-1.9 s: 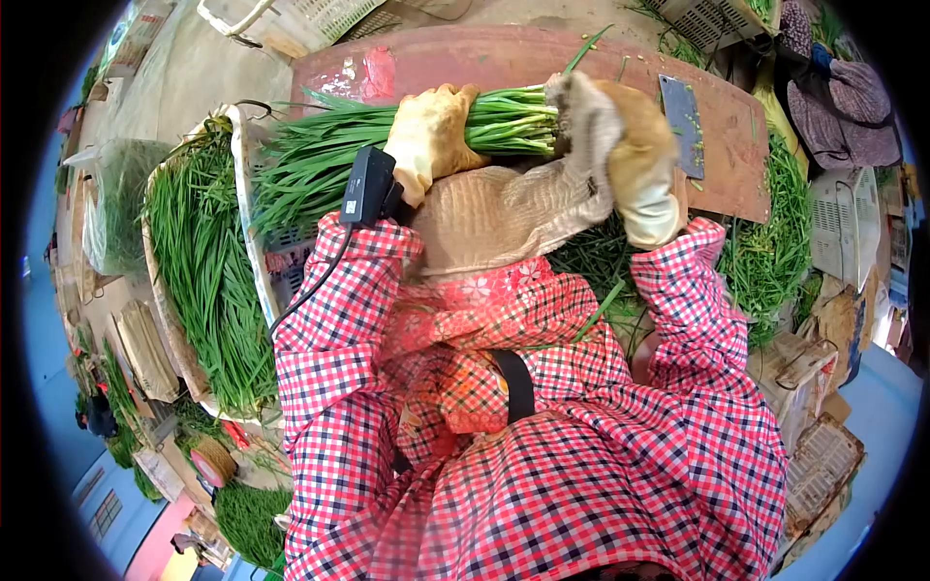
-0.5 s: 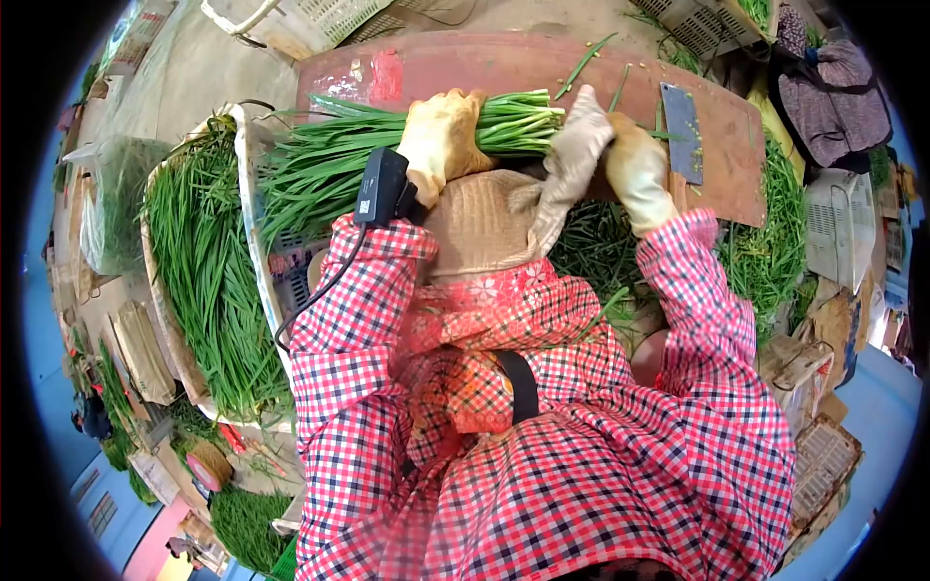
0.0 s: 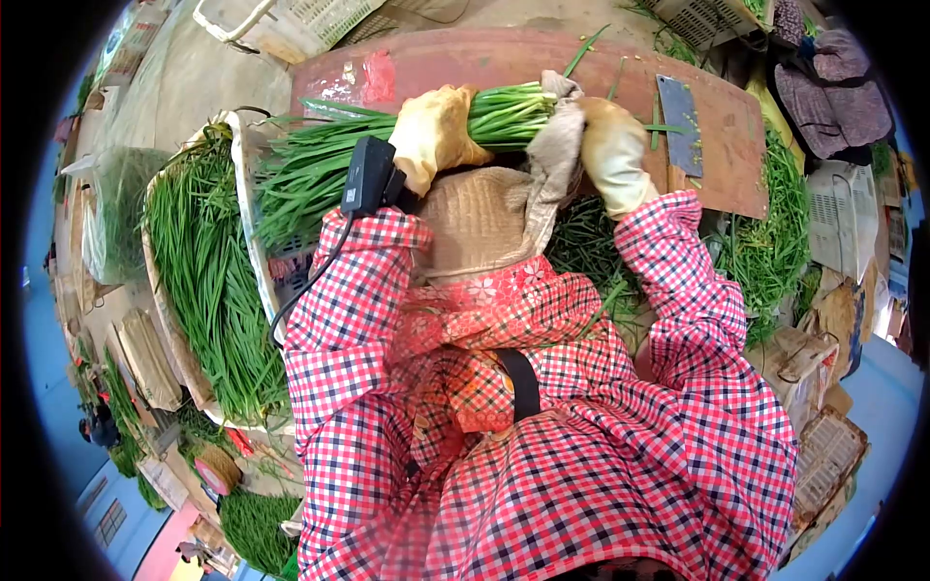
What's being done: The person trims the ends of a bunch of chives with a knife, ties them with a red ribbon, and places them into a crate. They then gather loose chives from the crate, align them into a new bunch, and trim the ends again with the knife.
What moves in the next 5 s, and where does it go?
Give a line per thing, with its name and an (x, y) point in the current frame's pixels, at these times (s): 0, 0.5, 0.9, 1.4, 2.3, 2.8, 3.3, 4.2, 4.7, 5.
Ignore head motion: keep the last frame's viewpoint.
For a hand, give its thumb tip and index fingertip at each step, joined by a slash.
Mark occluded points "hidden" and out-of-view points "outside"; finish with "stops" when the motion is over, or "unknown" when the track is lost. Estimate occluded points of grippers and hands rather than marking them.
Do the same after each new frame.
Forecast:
chive bunch tied with red ribbon: (398, 137) (401, 135) (408, 137) (423, 135) (396, 112) (420, 129) (417, 133) (422, 134) stops
beige cloth: (523, 196) (519, 198) (535, 233) stops
cleaver with wooden handle: (680, 138) (680, 138) (680, 138) (677, 141) (657, 102) (590, 142) (556, 140) (555, 123) (540, 94) (556, 120)
left hand: (483, 153)/(470, 106) (486, 152)/(471, 105) (489, 169)/(486, 75) (504, 149)/(507, 85) (487, 124)/(476, 75) (504, 149)/(500, 103) (508, 148)/(500, 110) (510, 146)/(506, 116) (519, 144)/(507, 118) (518, 149)/(510, 119)
right hand: (586, 115)/(578, 96) (590, 152)/(574, 128) (625, 304)/(623, 288) (662, 182)/(686, 170) (633, 166)/(658, 149) (586, 233)/(614, 194) (557, 238)/(578, 203) (570, 225)/(568, 205) (556, 150)/(554, 146) (570, 188)/(574, 188)

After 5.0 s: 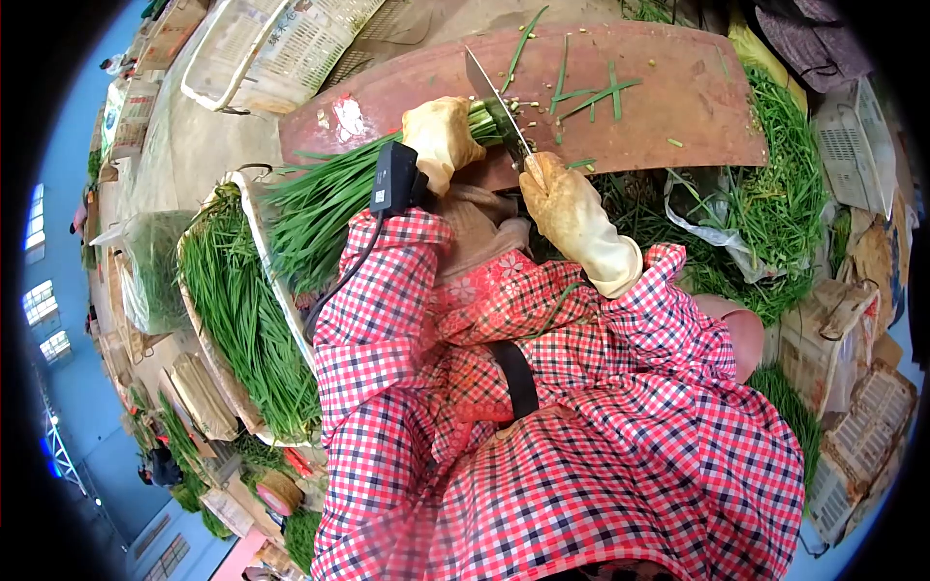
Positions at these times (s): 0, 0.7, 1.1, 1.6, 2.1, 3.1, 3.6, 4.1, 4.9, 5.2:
chive bunch tied with red ribbon: (391, 155) (390, 155) (372, 160) (372, 163) (368, 182) (243, 303) (352, 440) (369, 467) (370, 405) (370, 405)
cleaver with wooden handle: (501, 113) (483, 94) (553, 81) (773, 273) stops
left hand: (477, 149)/(465, 123) (474, 149)/(462, 114) (439, 177)/(401, 110) (439, 178)/(407, 115) (425, 176)/(409, 146) (256, 458)/(210, 402) (355, 439)/(346, 440) (381, 472)/(356, 452) (452, 376)/(449, 370) (381, 327)/(374, 319)
right hand: (525, 175)/(533, 174) (503, 173)/(503, 161) (579, 110)/(593, 96) (531, 108)/(521, 102) (516, 124)/(515, 121) (301, 357)/(246, 334) (409, 342)/(395, 327) (446, 263)/(436, 247) (585, 144)/(590, 142) (715, 170)/(715, 177)

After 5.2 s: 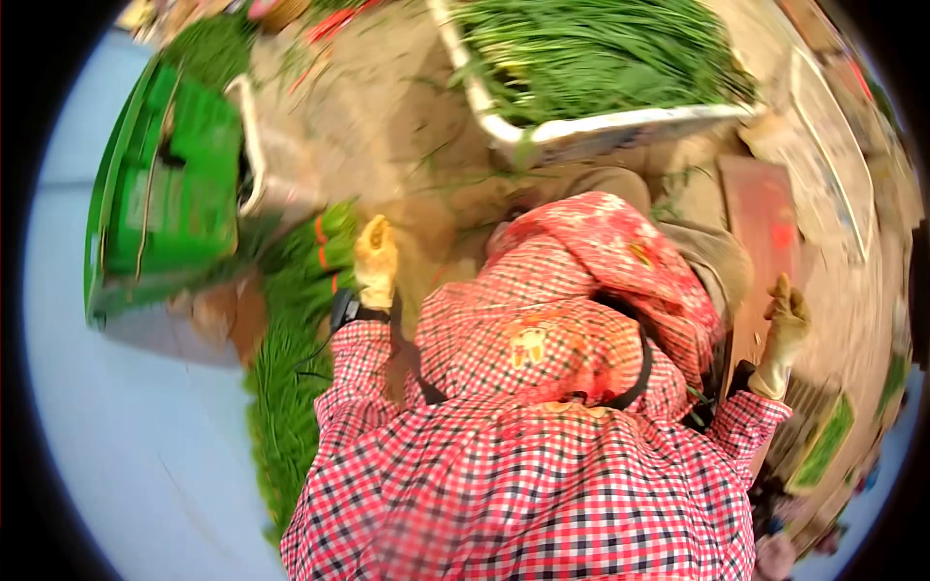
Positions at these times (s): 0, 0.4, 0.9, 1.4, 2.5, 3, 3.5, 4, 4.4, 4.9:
pink bucket with red ribbons: (679, 380) (679, 380) (550, 490) (529, 469) (521, 464) (529, 469) (546, 484) (563, 490) stops
red ribbon: hidden hidden hidden hidden hidden hidden hidden (588, 509) (713, 473) (803, 415)
left hand: (398, 221)/(393, 210) (556, 116)/(562, 94) (742, 237)/(751, 225) (711, 253)/(718, 242) (717, 280)/(721, 269) (709, 258)/(713, 248) (716, 258)/(720, 243) (760, 316)/(766, 303) (758, 433)/(758, 421) (785, 401)/(773, 388)
right hand: (781, 283)/(774, 288) (738, 467)/(745, 465) (595, 507)/(588, 507) (530, 496)/(526, 497) (500, 457)/(501, 463) (533, 466)/(526, 461) (581, 471)/(589, 469) (606, 513)/(608, 507) (767, 490)/(765, 477) (834, 394)/(842, 378)

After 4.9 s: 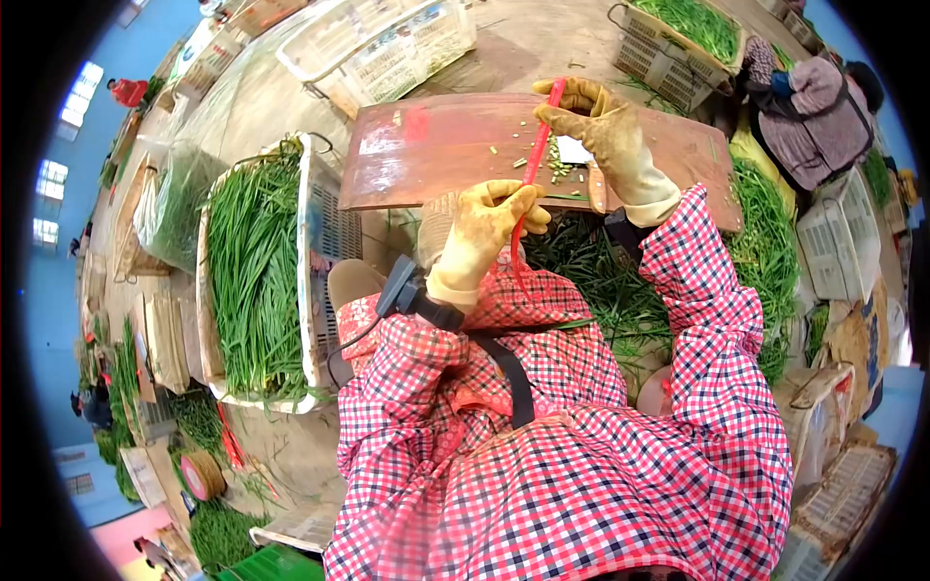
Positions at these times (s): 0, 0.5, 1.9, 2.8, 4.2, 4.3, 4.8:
red ribbon: (532, 171) (481, 186) (492, 132) (417, 122) stops
left hand: (534, 187)/(539, 193) (470, 152)/(486, 154) (506, 163)/(502, 135) (292, 259)/(297, 246) (269, 229)/(240, 219) (268, 220)/(231, 210) (263, 206)/(234, 193)
right hand: (542, 109)/(539, 91) (534, 144)/(532, 95) (501, 182)/(515, 189) (313, 202)/(294, 201) (278, 175)/(269, 174) (273, 173)/(263, 174) (251, 197)/(237, 195)

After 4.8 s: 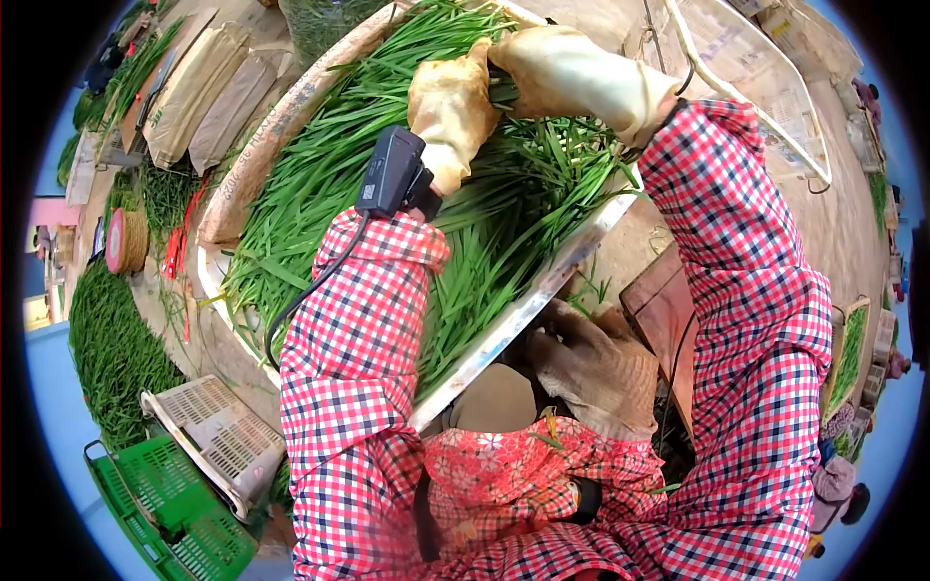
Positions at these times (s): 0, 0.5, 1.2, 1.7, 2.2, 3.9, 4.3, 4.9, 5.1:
untied bunch of chives: (436, 153) (446, 89) (451, 66) (443, 123) (436, 138) (799, 128) (796, 402) (698, 425) (742, 426)
left hand: (497, 106)/(476, 40) (474, 88)/(449, 45) (476, 84)/(457, 47) (494, 136)/(473, 71) (479, 32)/(501, 27) (480, 141)/(475, 140) (712, 482)/(734, 402) (700, 478)/(715, 437) (726, 478)/(743, 417)
right hand: (518, 100)/(498, 65) (586, 85)/(578, 45) (525, 52)/(523, 27) (504, 110)/(522, 36) (491, 124)/(501, 88) (890, 147)/(883, 132) (753, 468)/(795, 474) (587, 461)/(637, 427) (639, 536)/(626, 532)

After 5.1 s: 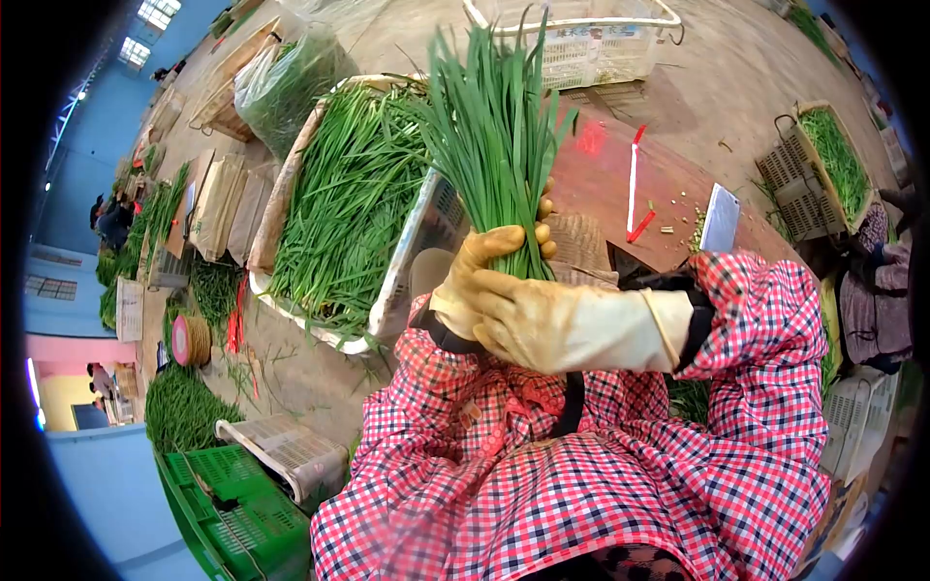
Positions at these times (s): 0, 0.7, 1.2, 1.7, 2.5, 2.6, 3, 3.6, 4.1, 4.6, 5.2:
untied bunch of chives: (504, 189) (668, 139) (766, 130) (744, 172) (760, 141) (764, 141) (766, 146) (766, 165) (764, 182) (773, 202) (705, 153)
left hand: (516, 230)/(541, 193) (682, 213)/(686, 190) (729, 217)/(730, 169) (728, 189)/(740, 168) (736, 169)/(738, 155) (747, 190)/(744, 156) (749, 179)/(742, 156) (743, 165)/(722, 100) (774, 171)/(767, 114) (821, 178)/(813, 145) (696, 22)/(696, 41)
right hand: (512, 335)/(470, 315) (702, 220)/(690, 197) (758, 162)/(765, 137) (735, 185)/(743, 164) (751, 121)/(756, 119) (750, 123)/(754, 121) (757, 119)/(760, 118) (788, 122)/(767, 112) (781, 120)/(774, 118) (794, 99)/(796, 66) (711, 269)/(712, 238)

